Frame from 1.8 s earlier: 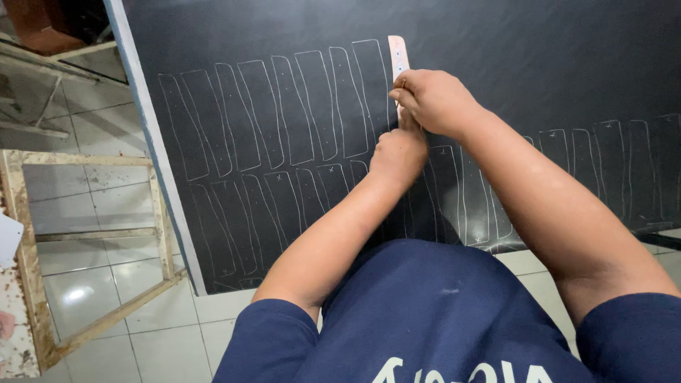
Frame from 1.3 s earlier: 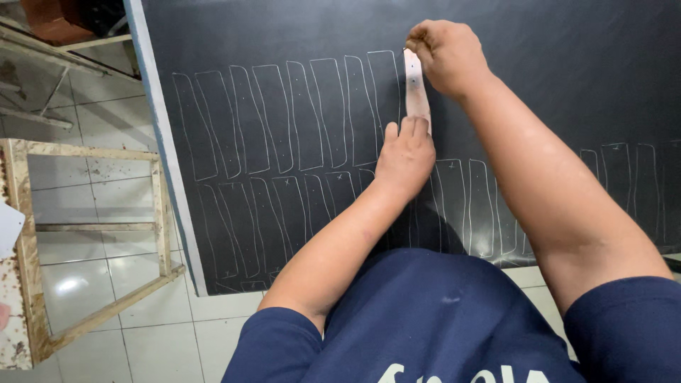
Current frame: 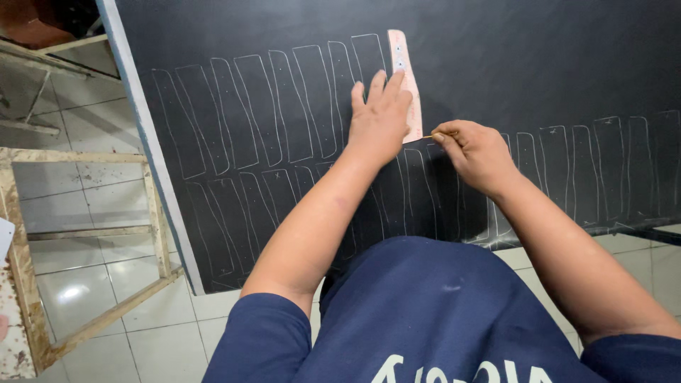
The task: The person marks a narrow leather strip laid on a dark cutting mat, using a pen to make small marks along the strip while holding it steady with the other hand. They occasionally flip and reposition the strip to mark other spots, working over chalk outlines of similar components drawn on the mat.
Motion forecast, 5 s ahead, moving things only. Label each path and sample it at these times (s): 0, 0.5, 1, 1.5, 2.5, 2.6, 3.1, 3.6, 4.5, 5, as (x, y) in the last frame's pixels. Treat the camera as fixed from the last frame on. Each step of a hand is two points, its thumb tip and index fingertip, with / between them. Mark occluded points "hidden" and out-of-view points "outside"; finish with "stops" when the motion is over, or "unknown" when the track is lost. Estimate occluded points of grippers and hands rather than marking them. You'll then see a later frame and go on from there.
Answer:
pale pink narrow template strip: (406, 85) (406, 87) (405, 85) (406, 86) (405, 86) (405, 87) (403, 87) (402, 84) (399, 83) (450, 86)
thin yellow marking pen: (431, 136) (412, 145) (403, 98) (408, 44) (439, 49) (471, 57) (512, 92) (508, 92) (508, 89) (496, 84)
left hand: (403, 129)/(406, 98) (401, 122)/(404, 82) (385, 97)/(403, 81) (405, 114)/(402, 82) (404, 112)/(401, 80) (403, 113)/(401, 80) (402, 114)/(400, 79) (404, 112)/(395, 76) (426, 118)/(398, 88) (406, 108)/(408, 102)
right hand: (437, 137)/(436, 131) (415, 149)/(412, 143) (407, 100)/(409, 97) (415, 40)/(414, 38) (435, 53)/(437, 53) (466, 63)/(468, 61) (503, 100)/(516, 78) (500, 100)/(514, 75) (497, 100)/(511, 76) (502, 82)/(495, 85)

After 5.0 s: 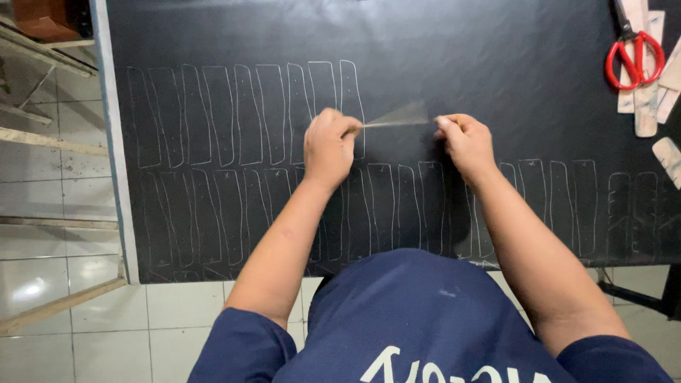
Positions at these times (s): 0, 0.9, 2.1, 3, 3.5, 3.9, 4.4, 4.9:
pale pink narrow template strip: (396, 118) (379, 107) (378, 109) (384, 107) (380, 102) (380, 107) stops
thin yellow marking pen: (438, 121) (398, 134) (401, 136) (370, 114) (364, 53) (388, 57) (395, 126) (388, 164)
left hand: (354, 132)/(355, 126) (372, 145)/(367, 105) (373, 147)/(369, 113) (394, 154)/(387, 135) (388, 144)/(383, 131) (382, 140)/(384, 127) (380, 146)/(377, 125) (378, 148)/(381, 115)
right hand: (441, 120)/(438, 122) (389, 132)/(390, 118) (386, 141)/(391, 121) (366, 111)/(370, 113) (363, 53)/(366, 51) (387, 52)/(391, 51) (397, 129)/(399, 125) (390, 167)/(387, 161)

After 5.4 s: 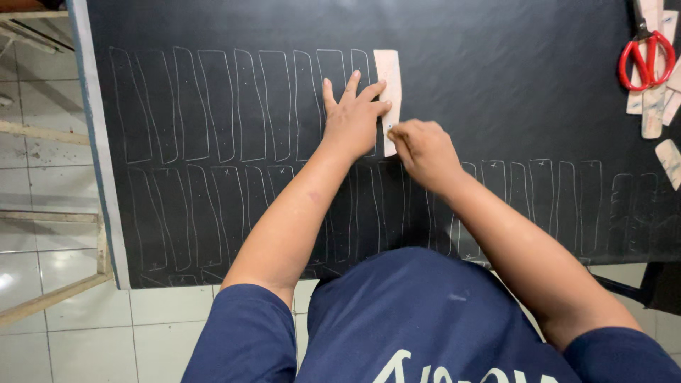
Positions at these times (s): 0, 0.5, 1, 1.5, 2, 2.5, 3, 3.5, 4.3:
pale pink narrow template strip: (389, 101) (390, 100) (390, 102) (389, 100) (381, 103) (388, 97) (446, 154) (428, 106) (419, 105)
thin yellow marking pen: (393, 134) (399, 123) (399, 138) (422, 147) (444, 154) (443, 154) (469, 149) (454, 118) (442, 125)
left hand: (373, 117)/(389, 108) (381, 122)/(387, 106) (382, 125)/(386, 108) (383, 123)/(386, 106) (382, 148)/(375, 122) (398, 139)/(380, 131) (399, 137)/(402, 134) (405, 142)/(410, 107) (406, 144)/(408, 112)
right hand: (392, 138)/(393, 133) (404, 121)/(404, 118) (404, 140)/(403, 137) (424, 144)/(420, 149) (442, 165)/(440, 152) (436, 179)/(442, 149) (459, 152)/(444, 157) (437, 126)/(435, 126) (431, 144)/(432, 120)

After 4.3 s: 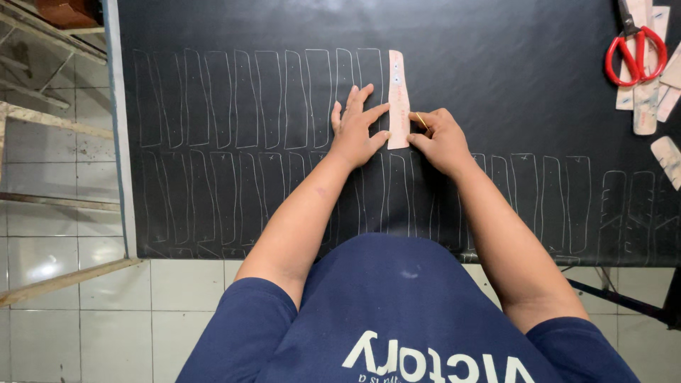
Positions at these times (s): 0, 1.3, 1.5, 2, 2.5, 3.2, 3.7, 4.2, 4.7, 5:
thin yellow marking pen: (421, 120) (418, 122) (418, 122) (394, 85) (391, 62) (411, 74) (418, 147) (401, 151) (396, 118) (415, 78)
left hand: (387, 138)/(388, 107) (387, 138)/(389, 108) (389, 137)/(391, 109) (403, 138)/(393, 110) (404, 142)/(399, 124) (399, 135)/(402, 129) (394, 139)/(399, 105) (394, 141)/(398, 109) (381, 112)/(395, 109) (393, 134)/(395, 105)
right hand: (410, 139)/(412, 116) (410, 141)/(411, 116) (410, 141)/(412, 117) (395, 91)/(397, 89) (388, 64)/(392, 60) (410, 77)/(412, 71) (422, 147)/(422, 142) (402, 152)/(402, 146) (397, 122)/(397, 118) (418, 71)/(419, 70)

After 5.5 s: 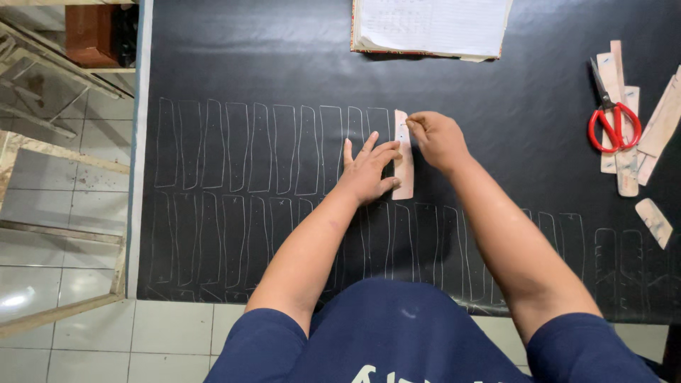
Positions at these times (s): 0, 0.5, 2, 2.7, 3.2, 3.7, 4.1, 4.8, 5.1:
pale pink narrow template strip: (403, 155) (404, 155) (424, 162) (428, 156) (428, 154) stops
thin yellow marking pen: (411, 122) (408, 132) (453, 162) (447, 171) (447, 169) (448, 168) (449, 163) (418, 147) (420, 104)
left hand: (397, 184)/(399, 158) (398, 186)/(398, 153) (404, 193)/(399, 147) (421, 179)/(418, 143) (419, 177)/(418, 142) (419, 178)/(418, 143) (420, 180)/(425, 171) (432, 182)/(422, 174) (434, 182)/(428, 178)
right hand: (409, 121)/(411, 118) (413, 132)/(413, 129) (422, 196)/(441, 150) (437, 193)/(439, 153) (435, 193)/(438, 151) (435, 193)/(439, 151) (438, 174)/(439, 151) (416, 148)/(419, 147) (418, 105)/(420, 103)

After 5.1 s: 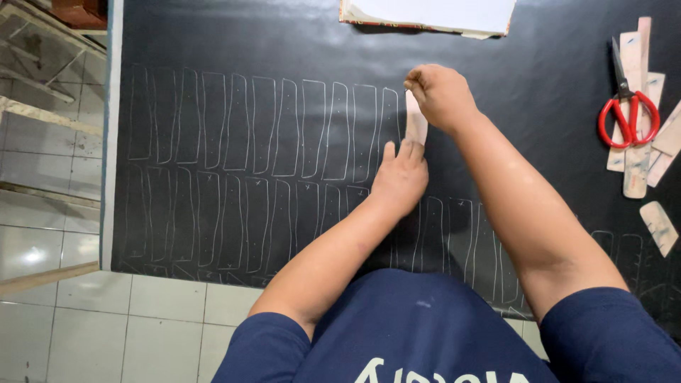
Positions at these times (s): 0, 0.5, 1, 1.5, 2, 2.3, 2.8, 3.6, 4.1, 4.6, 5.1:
pale pink narrow template strip: (416, 133) (416, 134) (416, 137) (416, 138) (417, 138) (417, 138) (417, 138) (419, 137) (427, 134) (458, 147) (442, 144)
thin yellow marking pen: (410, 82) (435, 86) (427, 168) (417, 190) (411, 154) (425, 157) (425, 173) (440, 133) (448, 116) (480, 154) (466, 155)
left hand: (419, 169)/(415, 164) (413, 169)/(414, 154) (407, 178)/(413, 154) (408, 178)/(415, 143) (401, 151)/(413, 143) (405, 168)/(413, 144) (408, 170)/(416, 142) (414, 167)/(415, 131) (415, 170)/(413, 128) (416, 170)/(417, 137) (424, 186)/(431, 144)
right hand: (408, 83)/(410, 81) (433, 83)/(437, 80) (430, 169)/(430, 163) (415, 191)/(417, 188) (410, 156)/(412, 152) (428, 152)/(430, 151) (429, 175)/(428, 171) (436, 137)/(435, 128) (437, 115)/(437, 112) (465, 164)/(480, 152) (454, 159)/(454, 151)

